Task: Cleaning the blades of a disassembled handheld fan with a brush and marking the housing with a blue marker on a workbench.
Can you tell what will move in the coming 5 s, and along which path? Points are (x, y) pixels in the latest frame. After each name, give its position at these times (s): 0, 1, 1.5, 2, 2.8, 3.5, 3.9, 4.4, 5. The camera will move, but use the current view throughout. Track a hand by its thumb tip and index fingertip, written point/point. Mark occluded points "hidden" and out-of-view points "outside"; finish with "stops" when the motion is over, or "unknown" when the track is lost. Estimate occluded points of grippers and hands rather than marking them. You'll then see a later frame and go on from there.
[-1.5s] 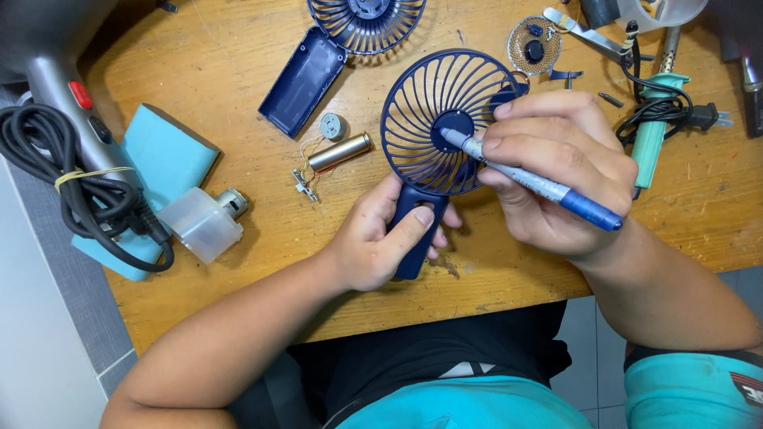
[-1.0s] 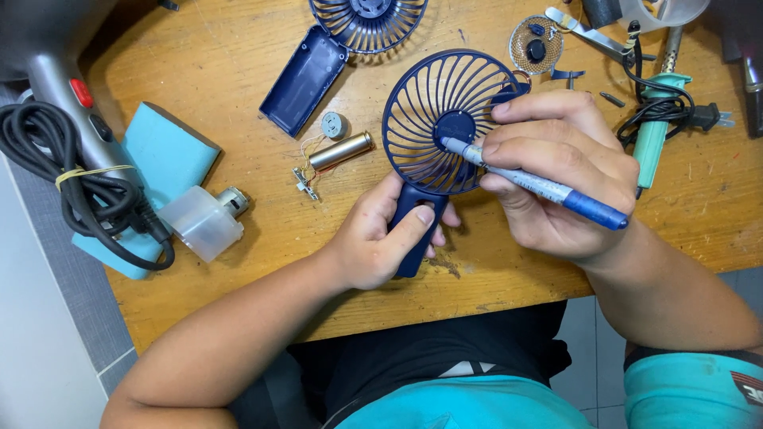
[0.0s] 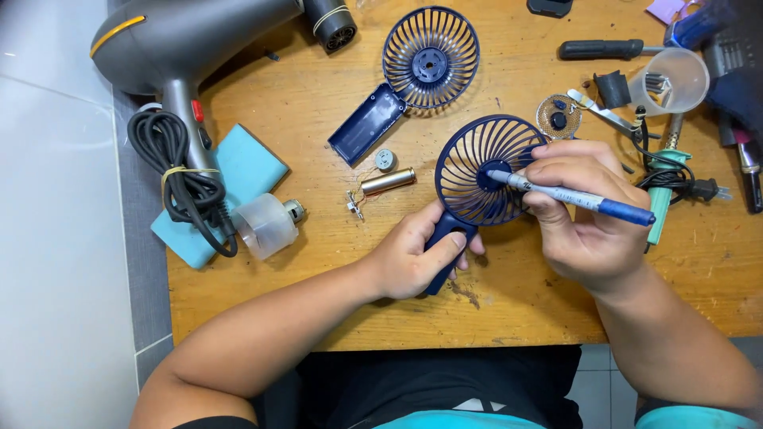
blue and grey marker: (571, 198) (566, 207) (571, 207) (576, 203) (583, 204) (582, 209) (581, 211) (575, 215) (576, 203)
right hand: (528, 192)/(530, 181) (523, 202)/(526, 186) (527, 207)/(526, 192) (529, 201)/(530, 192) (531, 204)/(530, 193) (534, 212)/(533, 197) (530, 208)/(536, 194) (529, 208)/(534, 193) (528, 194)/(537, 181)

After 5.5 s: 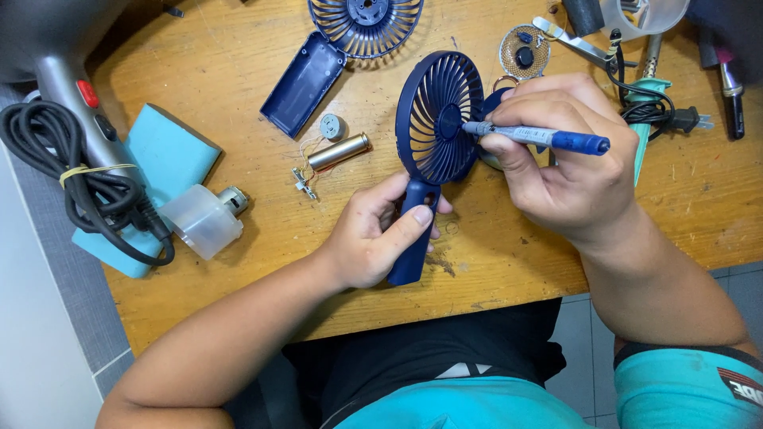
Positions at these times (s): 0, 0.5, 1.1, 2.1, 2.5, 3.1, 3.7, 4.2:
blue and grey marker: (534, 136) (528, 142) (533, 139) (527, 150) (529, 147) (523, 147) (518, 147) (530, 144)
left hand: (429, 216)/(442, 199) (437, 220)/(444, 187) (431, 219)/(442, 188) (419, 214)/(440, 190) (409, 207)/(428, 202) (400, 199)/(436, 178) (399, 197)/(437, 189) (399, 199)/(440, 188)
right hand: (485, 136)/(496, 120) (481, 143)/(492, 120) (485, 136)/(496, 119) (480, 144)/(489, 122) (480, 139)/(489, 120) (474, 142)/(485, 124) (474, 141)/(478, 124) (480, 139)/(487, 122)

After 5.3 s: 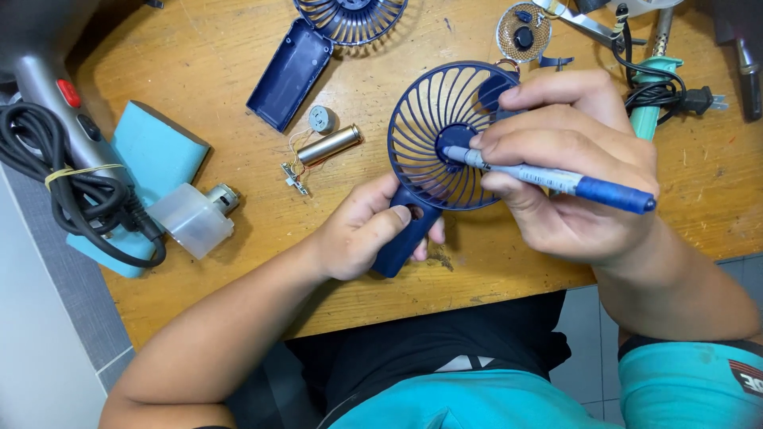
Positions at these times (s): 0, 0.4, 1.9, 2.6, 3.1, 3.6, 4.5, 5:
navy fan front grille with handle: (454, 147) (456, 169) (446, 139) (444, 125) (441, 119) (444, 118) (436, 117) (442, 133)
blue and grey marker: (547, 178) (566, 209) (569, 178) (559, 149) (549, 143) (549, 138) (541, 137) (545, 168)
left hand: (411, 211)/(438, 204) (412, 220)/(435, 223) (409, 207)/(410, 202) (410, 203)/(426, 169) (417, 205)/(431, 172) (417, 213)/(432, 170) (410, 210)/(433, 184) (410, 208)/(429, 194)
right hand: (485, 180)/(485, 155) (497, 206)/(493, 181) (502, 175)/(508, 150) (497, 146)/(507, 123) (493, 140)/(500, 114) (489, 136)/(500, 115) (485, 132)/(490, 106) (490, 165)/(491, 134)

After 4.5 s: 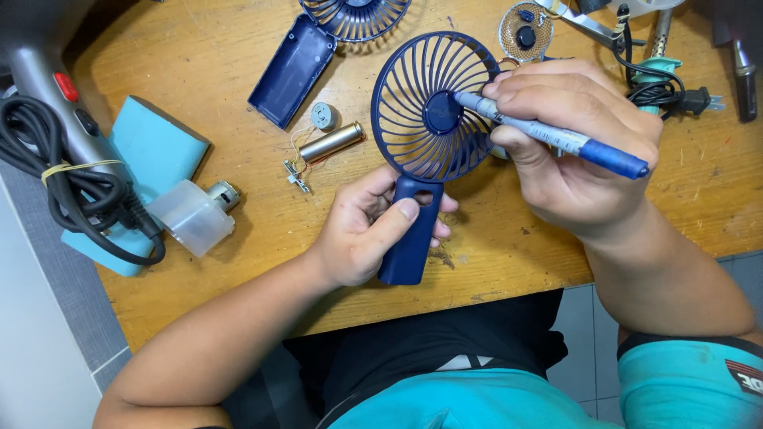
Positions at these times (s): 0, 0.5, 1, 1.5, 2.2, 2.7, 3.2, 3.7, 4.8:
navy fan front grille with handle: (441, 114) (446, 131) (458, 140) (467, 150) (469, 149) (467, 145) (465, 143) (460, 139) (459, 135)
blue and grey marker: (550, 135) (554, 165) (594, 148) (593, 130) (583, 137) (573, 140) (579, 138) (575, 142) (576, 152)
left hand: (415, 207)/(437, 182) (414, 206)/(433, 192) (418, 208)/(436, 196) (421, 208)/(439, 203) (421, 207)/(441, 204) (419, 204)/(437, 202) (418, 204)/(435, 203) (416, 202)/(429, 202) (412, 202)/(430, 198)
right hand: (493, 130)/(498, 104) (499, 162)/(499, 131) (522, 144)/(527, 124) (525, 130)/(527, 115) (514, 141)/(518, 123) stops

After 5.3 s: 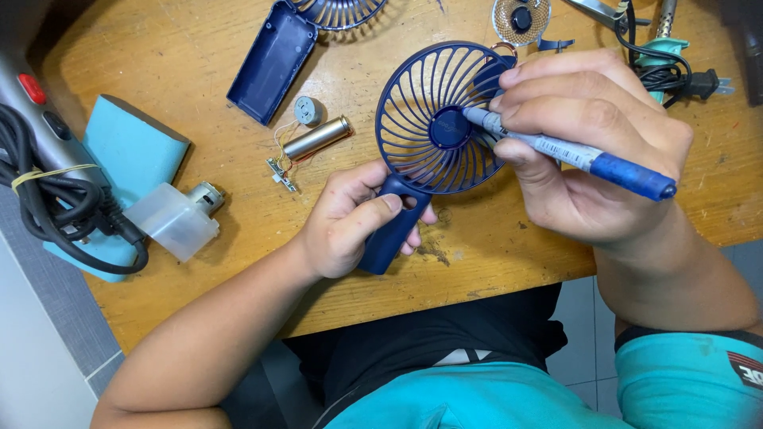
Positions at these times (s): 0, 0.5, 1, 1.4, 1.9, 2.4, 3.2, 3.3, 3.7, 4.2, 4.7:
blue and grey marker: (568, 153) (576, 147) (560, 164) (565, 158) (569, 156) (575, 149) (595, 134) (591, 134) (592, 131) (587, 143) (587, 146)
right hand: (501, 147)/(502, 118) (505, 147)/(507, 117) (498, 153)/(503, 128) (498, 159)/(505, 136) (503, 154)/(506, 131) (504, 150)/(510, 125) (516, 134)/(518, 110) (516, 134)/(519, 110) (515, 130)/(519, 110) (511, 141)/(516, 124) (509, 148)/(513, 125)

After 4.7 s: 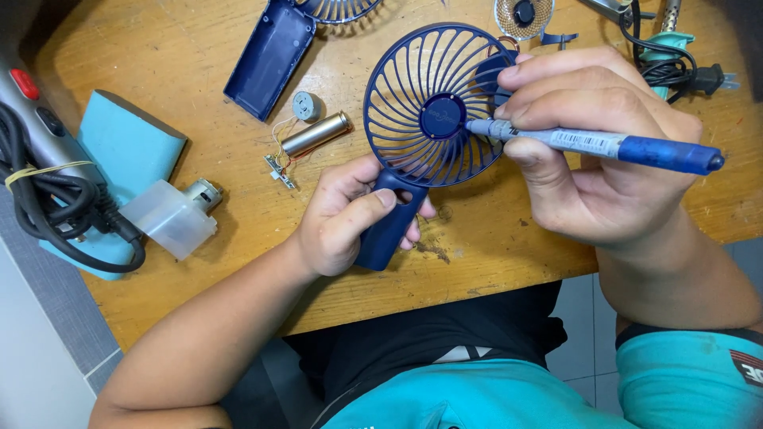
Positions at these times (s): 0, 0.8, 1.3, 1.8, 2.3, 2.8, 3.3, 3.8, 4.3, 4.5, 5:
navy fan front grille with handle: (441, 117) (442, 117) (442, 116) (443, 116) (434, 110) (432, 110) (433, 110) (432, 107) (433, 103) (435, 105) (421, 121)
blue and grey marker: (591, 143) (589, 147) (585, 150) (585, 154) (565, 168) (568, 170) (574, 163) (559, 168) (551, 161) (554, 159) (572, 72)
left hand: (395, 197)/(419, 185) (395, 197)/(419, 185) (397, 197)/(418, 186) (394, 193)/(417, 187) (395, 186)/(424, 174) (396, 189)/(424, 175) (398, 191)/(424, 176) (399, 191)/(425, 172) (403, 192)/(429, 173) (405, 194)/(432, 168) (419, 216)/(442, 182)
right hand: (511, 145)/(516, 121) (509, 152)/(514, 122) (508, 155)/(513, 127) (505, 162)/(508, 127) (497, 160)/(498, 136) (496, 165)/(499, 135) (498, 167)/(499, 137) (483, 167)/(486, 137) (483, 163)/(486, 134) (491, 159)/(496, 133) (497, 118)/(555, 55)

